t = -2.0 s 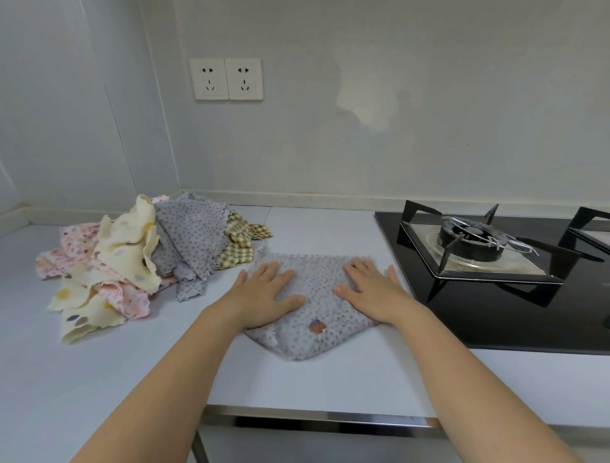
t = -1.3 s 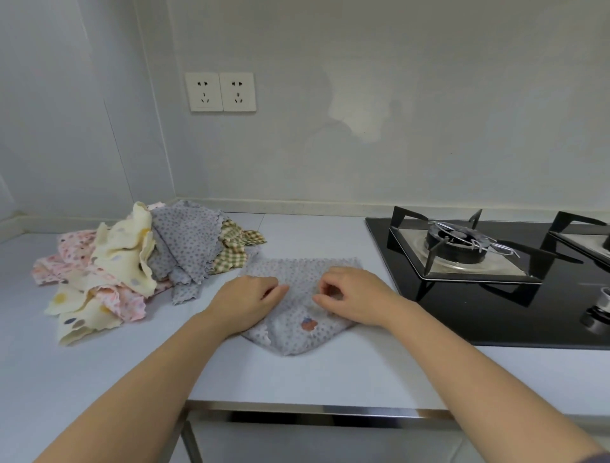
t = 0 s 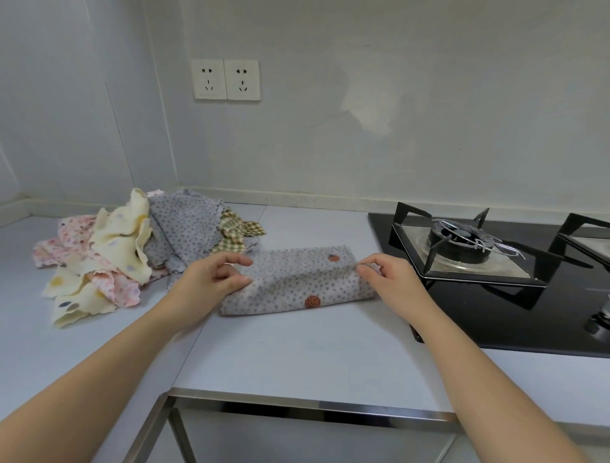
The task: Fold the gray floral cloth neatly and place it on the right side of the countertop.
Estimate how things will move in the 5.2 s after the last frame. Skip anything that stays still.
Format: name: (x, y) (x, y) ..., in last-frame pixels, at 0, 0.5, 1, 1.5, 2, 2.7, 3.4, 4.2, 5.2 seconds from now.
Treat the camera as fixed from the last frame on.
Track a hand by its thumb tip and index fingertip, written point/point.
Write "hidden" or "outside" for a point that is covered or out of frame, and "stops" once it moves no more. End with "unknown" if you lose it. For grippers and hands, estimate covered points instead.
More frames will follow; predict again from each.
gray floral cloth: (299, 282) (300, 289) (307, 287) (307, 282) (306, 282) (308, 281) (312, 290) (318, 273) (317, 264)
left hand: (247, 279)/(251, 269) (231, 299)/(223, 301) (243, 255)/(239, 266) (245, 251)/(241, 249) (245, 250)/(242, 249) (295, 277)/(282, 253) (304, 285)/(298, 278) (302, 275)/(291, 281) (281, 276)/(298, 272)
right hand: (356, 266)/(353, 272) (352, 277)/(354, 289) (362, 259)/(361, 276) (362, 252)/(365, 262) (366, 259)/(365, 259) (328, 270)/(334, 256) (347, 258)/(332, 244) (318, 295)/(302, 280) (331, 270)/(317, 262)

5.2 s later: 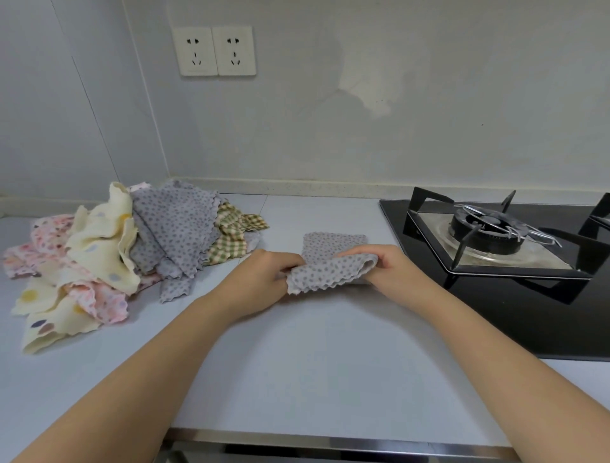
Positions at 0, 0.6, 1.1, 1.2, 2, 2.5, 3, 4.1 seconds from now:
gray floral cloth: (332, 263) (327, 274) (326, 274) (330, 274) (332, 276) (314, 275) (316, 276) (321, 280)
left hand: (290, 278)/(309, 272) (289, 250)/(286, 271) (282, 254)/(283, 245) (296, 240)/(296, 232) (328, 271)/(319, 246) (278, 252)/(281, 244) (273, 282)/(276, 289) (299, 284)/(283, 314)
right hand: (349, 269)/(332, 262) (362, 252)/(372, 266) (367, 258)/(360, 256) (365, 259)/(358, 258) (379, 239)/(377, 247) (323, 272)/(324, 246) stops

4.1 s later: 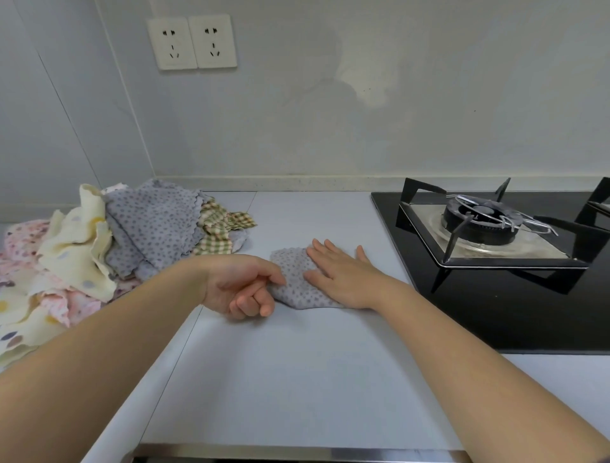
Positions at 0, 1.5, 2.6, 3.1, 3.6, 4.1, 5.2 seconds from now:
gray floral cloth: (307, 279) (323, 259) (332, 269) (363, 192) outside outside outside
left hand: (283, 284)/(264, 317) (258, 278)/(264, 252) (304, 251)/(299, 255) (353, 151)/(355, 152) outside outside outside
right hand: (307, 271)/(308, 245) (319, 259)/(320, 239) (327, 267)/(330, 241) (386, 183)/(378, 208) outside outside outside

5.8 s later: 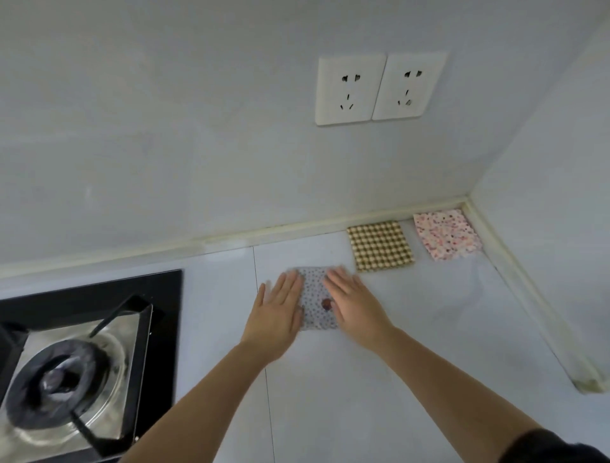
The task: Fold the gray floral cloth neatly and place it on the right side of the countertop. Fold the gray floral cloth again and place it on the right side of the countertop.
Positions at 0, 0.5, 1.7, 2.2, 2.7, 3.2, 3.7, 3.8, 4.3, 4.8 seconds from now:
gray floral cloth: (315, 298) (318, 260) (326, 253) (324, 259) (324, 259) (324, 259) hidden hidden hidden hidden
left hand: (300, 306)/(299, 273) (313, 271)/(300, 245) (344, 267)/(332, 240) (240, 401)/(238, 346) outside outside outside outside outside outside
right hand: (334, 307)/(329, 290) (326, 267)/(324, 240) (360, 255)/(365, 231) (284, 366)/(288, 326) outside outside outside outside outside outside

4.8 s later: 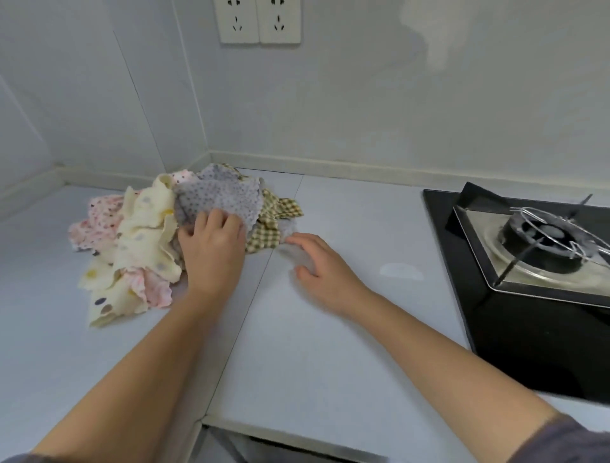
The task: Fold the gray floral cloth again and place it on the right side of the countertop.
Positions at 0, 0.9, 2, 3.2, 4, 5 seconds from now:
gray floral cloth: (219, 205) (276, 267) (333, 259) (347, 288) (345, 273) (337, 277)
left hand: (235, 228)/(230, 233) (286, 261)/(285, 258) (267, 222)/(275, 241) (330, 327)/(317, 317) (286, 288)/(300, 282) (279, 236)/(271, 253)
right hand: (299, 266)/(286, 238) (315, 283)/(311, 275) (400, 225)/(386, 222) (383, 318)/(377, 278) (414, 298)/(401, 295) (403, 259)/(409, 279)

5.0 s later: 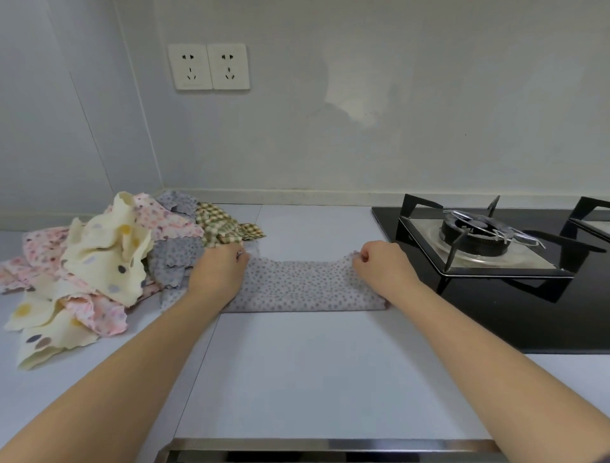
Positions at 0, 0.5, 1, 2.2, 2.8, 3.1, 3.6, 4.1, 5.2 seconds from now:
gray floral cloth: (304, 284) (301, 285) (305, 284) (310, 273) (310, 261) (312, 257) (313, 262) (308, 264) (317, 267)
left hand: (242, 248)/(236, 266) (233, 252)/(230, 246) (289, 280)/(282, 254) (291, 300)/(291, 296) (280, 292)/(296, 261) (293, 279)/(298, 257) (291, 258)/(283, 274) (272, 260)/(271, 256) (307, 265)/(298, 244)
right hand: (361, 253)/(369, 269) (365, 255)/(361, 245) (319, 282)/(328, 259) (357, 279)/(324, 255) (339, 263)/(332, 270) (337, 257)/(345, 269) (334, 258)/(332, 268) (332, 253)/(329, 251) (328, 248)/(332, 266)

